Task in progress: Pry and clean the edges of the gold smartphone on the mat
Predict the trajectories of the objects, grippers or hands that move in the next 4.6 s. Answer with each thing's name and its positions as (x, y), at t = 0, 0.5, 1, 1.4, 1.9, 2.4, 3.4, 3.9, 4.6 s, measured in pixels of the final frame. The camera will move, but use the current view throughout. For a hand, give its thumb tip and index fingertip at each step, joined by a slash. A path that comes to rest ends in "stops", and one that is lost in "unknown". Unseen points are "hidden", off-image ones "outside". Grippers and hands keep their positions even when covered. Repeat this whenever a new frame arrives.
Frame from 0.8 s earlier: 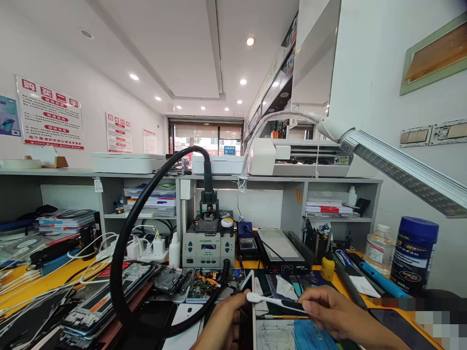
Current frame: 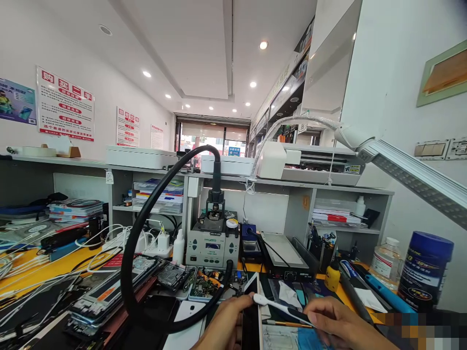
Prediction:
white and dark green toothbrush: (287, 310) (286, 292) (286, 304) (287, 307) (288, 290) (287, 314) (287, 298) (289, 307) (287, 291)
left hand: (254, 290)/(255, 303) (258, 291)/(257, 306) (254, 291)/(257, 308) (247, 290)/(258, 312) (248, 291)/(257, 313) (248, 287)/(254, 311) (250, 288)/(256, 317) (251, 289)/(257, 316) (251, 290)/(257, 312)
right hand: (306, 307)/(313, 327) (304, 294)/(307, 313) (305, 302)/(314, 325) (305, 304)/(317, 328) (304, 290)/(316, 315) (306, 308)/(315, 331) (305, 298)/(311, 317) (308, 301)/(317, 322) (305, 293)/(306, 310)

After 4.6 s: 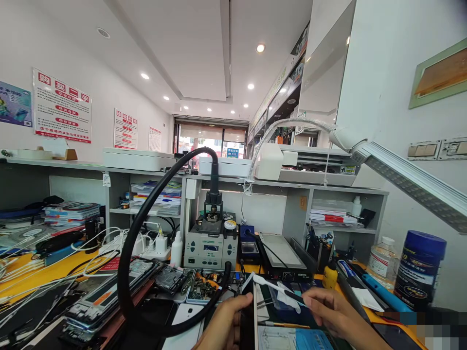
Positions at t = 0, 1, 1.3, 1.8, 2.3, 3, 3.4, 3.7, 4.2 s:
white and dark green toothbrush: (285, 292) (286, 291) (285, 295) (290, 310) (287, 302) (284, 296) (286, 310) (287, 315) (284, 296)
right hand: (302, 293)/(303, 310) (302, 290)/(305, 309) (303, 295)/(306, 313) (306, 304)/(314, 324) (304, 296)/(307, 314) (302, 298)/(306, 318) (304, 310)/(309, 327) (306, 308)/(309, 326) (303, 298)/(308, 315)

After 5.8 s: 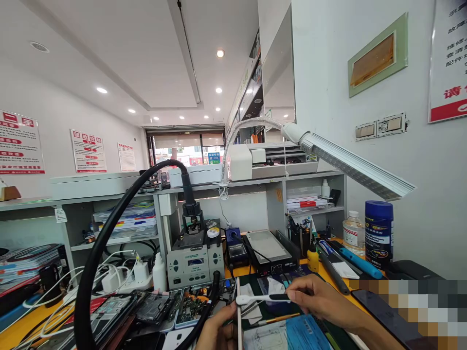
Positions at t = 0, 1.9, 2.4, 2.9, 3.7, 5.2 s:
white and dark green toothbrush: (269, 297) (268, 297) (268, 285) (272, 308) (269, 287) (271, 294)
right hand: (287, 294)/(291, 307) (287, 295)/(292, 310) (285, 285)/(292, 302) (290, 305)/(298, 318) (286, 284)/(293, 300) (287, 284)/(301, 303)

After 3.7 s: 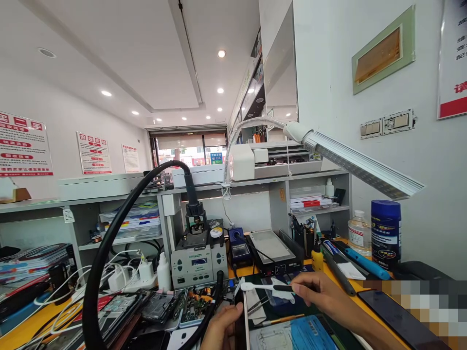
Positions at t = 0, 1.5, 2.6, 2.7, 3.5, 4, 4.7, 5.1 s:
white and dark green toothbrush: (273, 288) (275, 294) (274, 282) (273, 282) (275, 293) (276, 296) (273, 284) (276, 299)
left hand: (243, 300)/(243, 311) (240, 295)/(233, 304) stops

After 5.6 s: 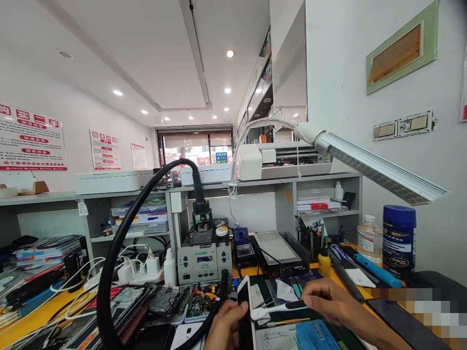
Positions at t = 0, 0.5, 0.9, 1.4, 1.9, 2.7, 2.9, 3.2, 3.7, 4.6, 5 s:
white and dark green toothbrush: (284, 307) (281, 291) (280, 285) (279, 286) (279, 291) (278, 291) (279, 292) (279, 293) (278, 294) (280, 312) (280, 307)
left hand: (248, 299)/(242, 308) (247, 299)/(247, 308) (248, 298)/(248, 309) (249, 299)/(247, 309) (248, 298)/(246, 309) (249, 298)/(246, 312) (250, 300)/(246, 313) (249, 299)/(246, 312) (245, 299)/(248, 314) (246, 298)/(246, 320) (247, 300)/(248, 315)
right hand: (303, 295)/(310, 313) (301, 287)/(307, 303) (299, 283)/(304, 299) (298, 286)/(309, 305) (298, 291)/(315, 309) (297, 293)/(318, 308) (299, 291)/(314, 312) (299, 292)/(310, 315) (299, 295)/(314, 314) (299, 310)/(299, 322) (298, 305)/(295, 314)

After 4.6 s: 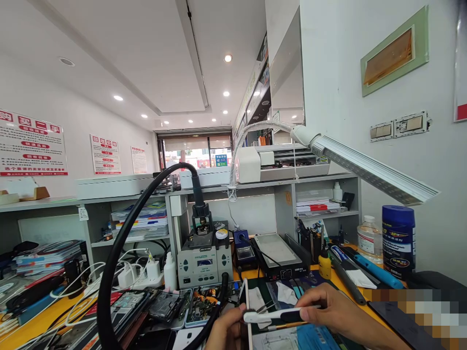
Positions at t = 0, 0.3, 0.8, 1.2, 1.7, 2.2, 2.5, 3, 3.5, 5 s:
white and dark green toothbrush: (280, 315) (279, 310) (278, 293) (279, 292) (279, 290) (279, 295) (279, 300) (282, 315) (280, 299) (281, 309)
left hand: (246, 301)/(246, 323) (247, 303)/(248, 318) (248, 302)/(249, 315) stops
right hand: (299, 312)/(299, 325) (297, 307)/(295, 317) (296, 295)/(297, 306) unknown

